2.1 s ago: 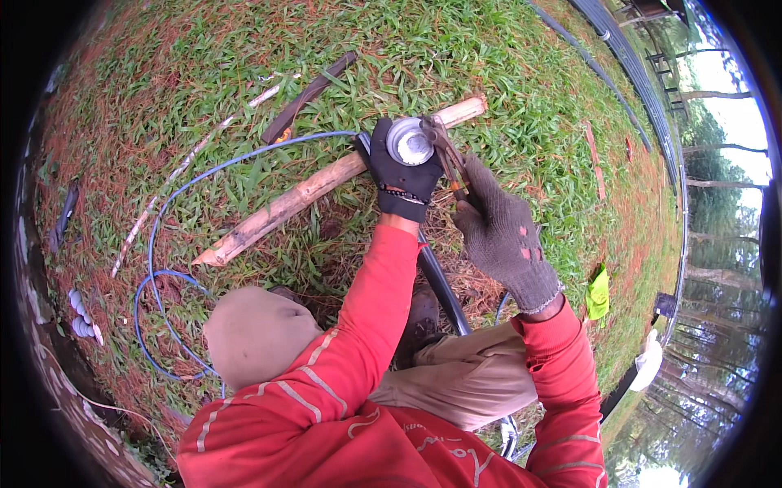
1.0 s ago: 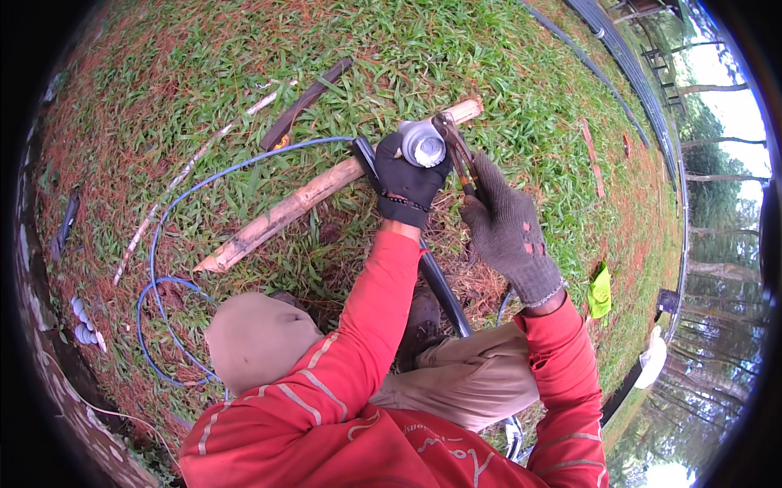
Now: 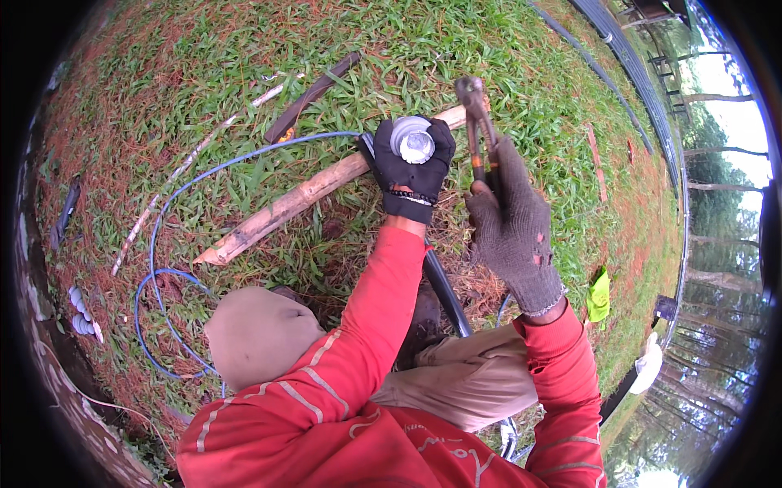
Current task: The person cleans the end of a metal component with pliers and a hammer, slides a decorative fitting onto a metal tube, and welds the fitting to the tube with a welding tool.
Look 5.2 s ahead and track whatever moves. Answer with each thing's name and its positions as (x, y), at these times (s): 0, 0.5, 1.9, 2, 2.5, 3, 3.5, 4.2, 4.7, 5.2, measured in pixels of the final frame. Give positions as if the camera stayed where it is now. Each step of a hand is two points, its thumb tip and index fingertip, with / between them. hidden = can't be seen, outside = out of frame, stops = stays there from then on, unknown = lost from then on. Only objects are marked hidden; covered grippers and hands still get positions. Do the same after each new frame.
silver decorative finial: (413, 142) (431, 137) (408, 140) (412, 136) (426, 141) (424, 136) (408, 139) (414, 143) (411, 135) (407, 138)
pincer pliers with orange and black handles: (481, 138) (476, 151) (465, 153) (453, 161) (501, 125) (490, 131) (456, 155) (467, 159) (455, 161) (484, 135)
left hand: (386, 119)/(412, 117) (389, 123)/(420, 114) (371, 127)/(390, 119) (380, 121)/(399, 115) (399, 112)/(421, 118) (395, 115)/(422, 113) (382, 119)/(407, 115) (379, 122)/(402, 115) (382, 115)/(413, 112) (375, 121)/(411, 110)
right hand: (476, 201)/(487, 145) (486, 193)/(494, 150) (471, 201)/(479, 156) (468, 200)/(476, 154) (493, 185)/(507, 138) (482, 190)/(497, 144) (481, 196)/(494, 147) (476, 199)/(483, 155) (476, 199)/(479, 158) (485, 189)/(499, 149)

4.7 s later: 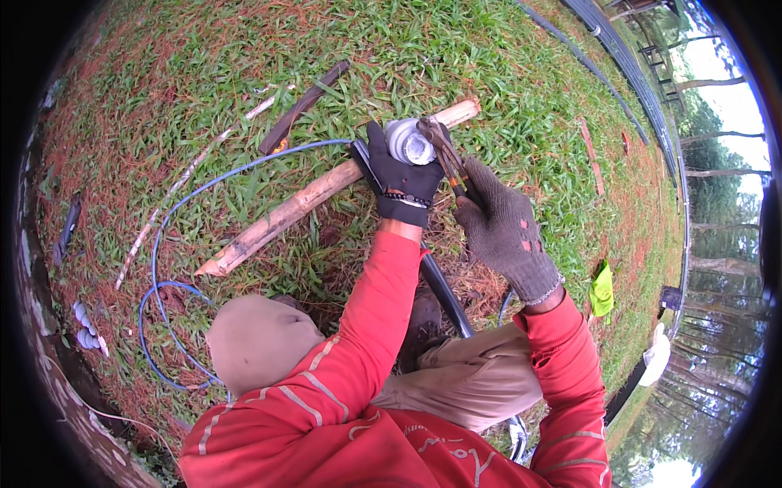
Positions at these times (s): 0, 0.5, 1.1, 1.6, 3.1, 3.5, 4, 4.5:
pincer pliers with orange and black handles: (452, 165) (479, 139) (458, 164) (482, 137) (456, 158) (460, 168) (452, 153) (488, 135)
left hand: (381, 123)/(411, 119) (374, 129)/(408, 118) (376, 132)/(404, 119) (371, 131)/(403, 123) (411, 130)/(421, 122) (385, 121)/(422, 118) (379, 128)/(402, 123) (377, 129)/(402, 121)
right hand: (473, 201)/(475, 161) (482, 191)/(494, 151) (473, 201)/(478, 162) (482, 191)/(496, 153) (470, 203)/(476, 164) (478, 201)/(479, 160) (469, 198)/(479, 149) (483, 194)/(498, 153)

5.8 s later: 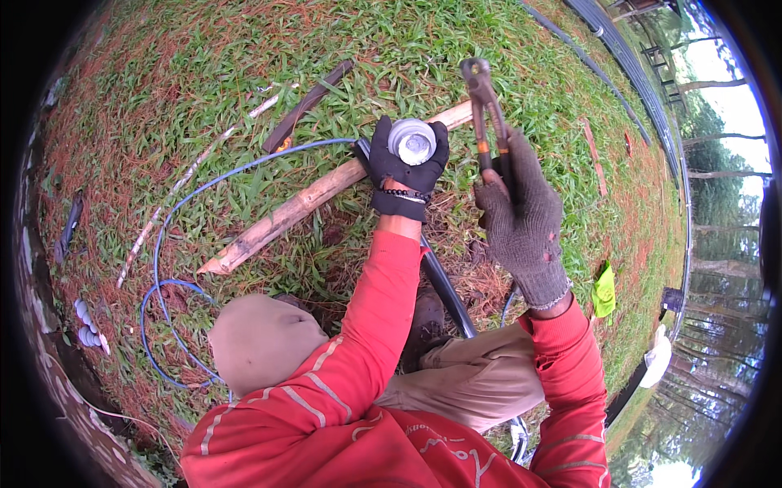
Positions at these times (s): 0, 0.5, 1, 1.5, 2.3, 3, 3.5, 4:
silver decorative finial: (412, 143) (411, 141) (412, 142) (414, 143) (407, 146) (388, 141) (424, 143) (402, 143)
pincer pliers with orange and black handles: (489, 124) (472, 136) (457, 156) (456, 160) (459, 159) (445, 154) (470, 158) (446, 165)
left hand: (378, 118)/(406, 118) (377, 122)/(399, 120) (382, 126)/(400, 124) (378, 121)/(413, 118) (369, 131)/(393, 121) (362, 129)/(395, 119) (399, 121)/(421, 117) (370, 127)/(403, 120)
right hand: (486, 185)/(496, 144) (476, 191)/(486, 146) (477, 194)/(485, 150) (478, 199)/(483, 159) (469, 202)/(477, 159) (470, 203)/(474, 164) (486, 198)/(487, 162) (476, 196)/(481, 153)

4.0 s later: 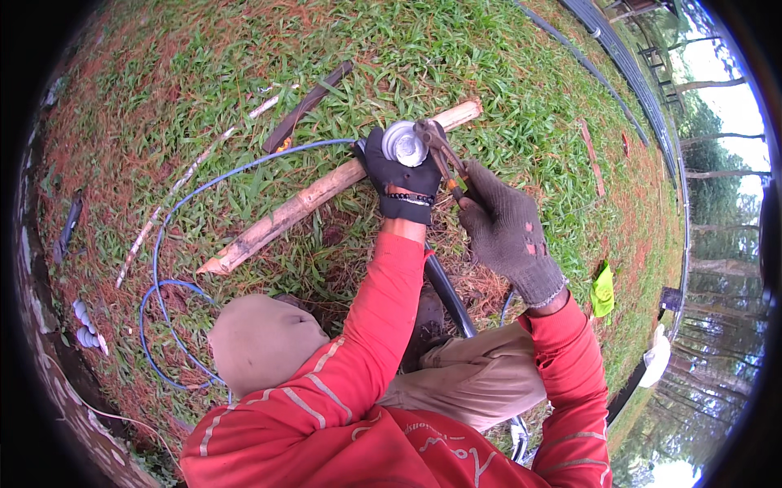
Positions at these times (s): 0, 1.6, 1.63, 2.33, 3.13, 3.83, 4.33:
silver decorative finial: (404, 144) (410, 142) (407, 143) (398, 140) (378, 141) (397, 141) (386, 143)
pincer pliers with orange and black handles: (448, 165) (461, 164) (459, 165) (448, 165) (440, 170) (466, 159) (491, 129)
left hand: (373, 128)/(405, 121) (381, 128)/(411, 115) (380, 127)/(413, 115) (363, 132)/(395, 120) (345, 139)/(376, 132) (358, 131)/(399, 117) (348, 139)/(376, 121)
right hand: (478, 195)/(483, 154) (484, 199)/(485, 162) (482, 201)/(484, 163) (476, 193)/(484, 154) (454, 215)/(458, 178) (474, 205)/(488, 161) (475, 193)/(493, 154)

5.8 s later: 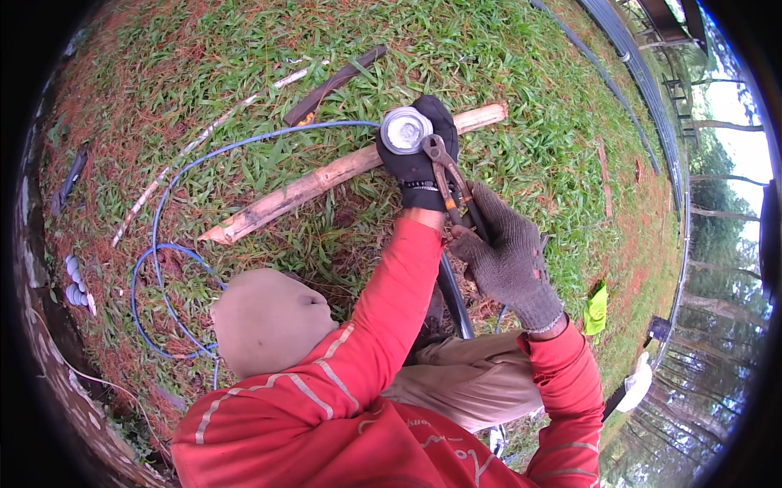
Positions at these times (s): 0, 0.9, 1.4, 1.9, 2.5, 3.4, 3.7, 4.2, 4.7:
silver decorative finial: (406, 131) (436, 117) (444, 109) (454, 114) (454, 116) (459, 125) (465, 128) (467, 132) (478, 139)
pincer pliers with orange and black handles: (452, 187) (523, 152) (486, 164) (549, 164) (543, 154) (530, 155) (525, 153) (505, 163) (520, 163)
left hand: (393, 118)/(404, 115) (403, 106)/(441, 99) (425, 97)/(455, 89) (438, 99)/(466, 98) (433, 104)/(464, 95) (428, 108)/(463, 103) (438, 108)/(469, 108) (450, 109)/(465, 111) (457, 115)/(474, 118)
right hand: (466, 231)/(478, 187) (508, 203)/(521, 171) (505, 202)/(513, 178) (535, 200)/(541, 179) (522, 200)/(525, 190) (523, 202)/(526, 200) (515, 204)/(520, 202) (514, 204)/(518, 193) (527, 214)/(532, 195)

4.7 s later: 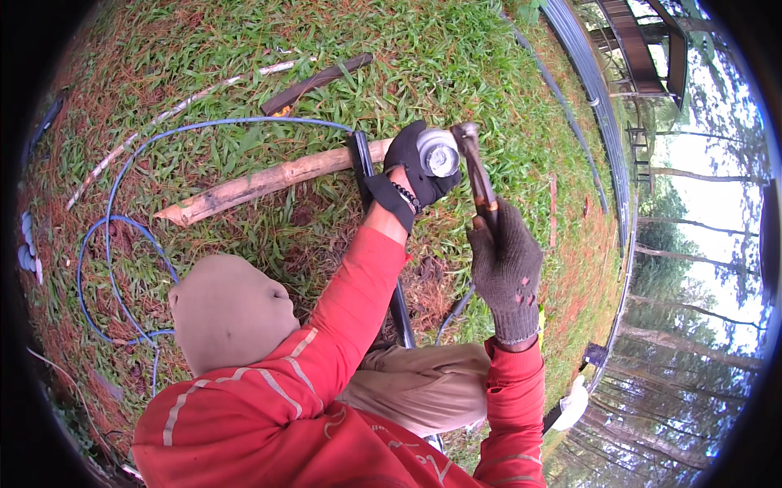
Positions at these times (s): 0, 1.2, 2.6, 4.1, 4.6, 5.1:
silver decorative finial: (437, 152) (416, 123) (306, 65) (346, 111) stops
pincer pliers with orange and black handles: (479, 178) (434, 232) (427, 248) stops
black metal tube: (398, 305) (398, 305) (384, 207) (384, 201) stops
blue welding cable with metal end strip: (150, 139) (150, 139) (168, 239) (181, 104) stops
left hand: (421, 128)/(437, 132) (409, 87)/(433, 106) (320, 58)/(322, 64) (351, 93)/(349, 96) (353, 98)/(351, 98) (351, 102)/(348, 102)
right hand: (480, 225)/(487, 208) (426, 256)/(437, 249) (369, 281)/(376, 259) (374, 276)/(379, 253) (369, 272)/(379, 252) (365, 265)/(377, 248)

